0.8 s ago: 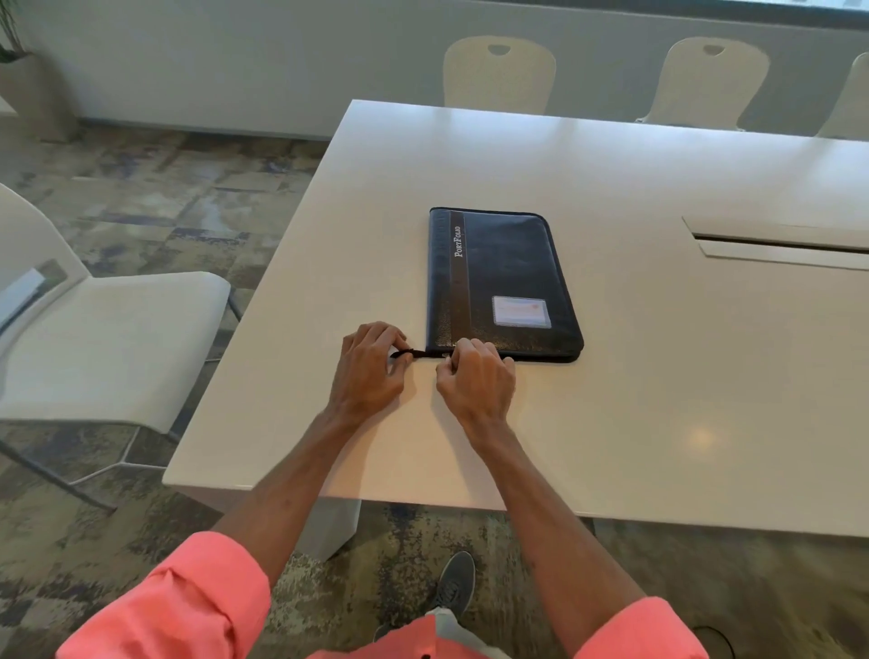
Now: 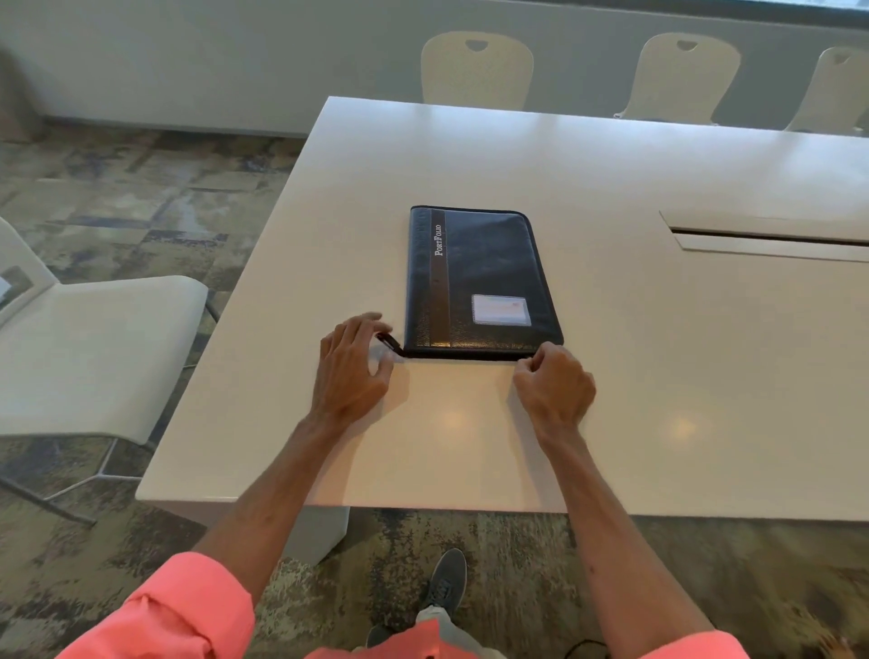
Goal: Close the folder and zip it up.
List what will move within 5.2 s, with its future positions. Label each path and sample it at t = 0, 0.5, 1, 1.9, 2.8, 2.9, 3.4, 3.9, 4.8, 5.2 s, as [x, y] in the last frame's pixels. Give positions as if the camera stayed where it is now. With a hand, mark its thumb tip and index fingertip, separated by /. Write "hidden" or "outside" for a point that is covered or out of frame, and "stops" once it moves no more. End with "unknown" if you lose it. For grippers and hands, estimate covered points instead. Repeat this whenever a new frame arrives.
black zippered portfolio folder: [479, 281] [481, 280] [479, 281] [477, 284] [475, 290] [475, 290] [469, 300] [468, 302] [465, 323] [468, 321]
left hand: [386, 359]/[387, 331] [507, 358]/[509, 309] [503, 353]/[512, 316] [504, 358]/[508, 327] [504, 261]/[492, 235] [504, 262]/[493, 236] [503, 269]/[493, 242] [505, 242]/[493, 218] [502, 250]/[494, 223] [472, 257]/[443, 225]
right hand: [531, 359]/[533, 370] [527, 363]/[532, 366] [566, 355]/[568, 359] [555, 283]/[559, 289] [552, 280]/[559, 282] [551, 272]/[557, 273] [547, 240]/[552, 243] [543, 248]/[546, 248] [540, 238]/[542, 239] [527, 233]/[528, 233]

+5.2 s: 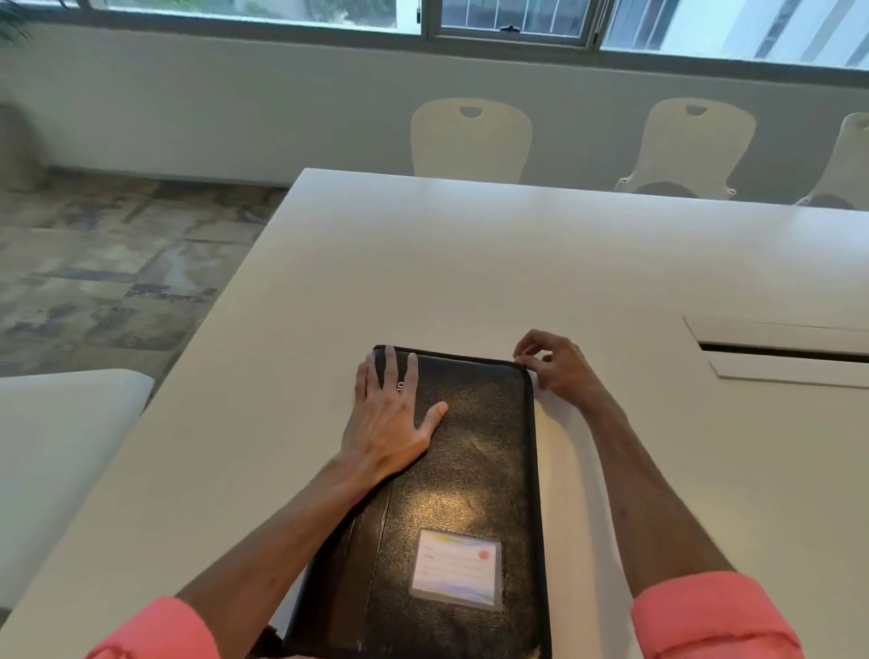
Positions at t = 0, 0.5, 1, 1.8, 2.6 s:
black zippered portfolio folder: [437, 486] [438, 485] [438, 487] [420, 474] [412, 467]
left hand: [443, 403]/[409, 351] [440, 411]/[401, 353] [442, 409]/[386, 350] [420, 395]/[367, 339] [397, 414]/[369, 364]
right hand: [518, 362]/[519, 362] [454, 347]/[458, 345] [389, 335]/[390, 333] [451, 403]/[463, 369] [442, 423]/[459, 383]

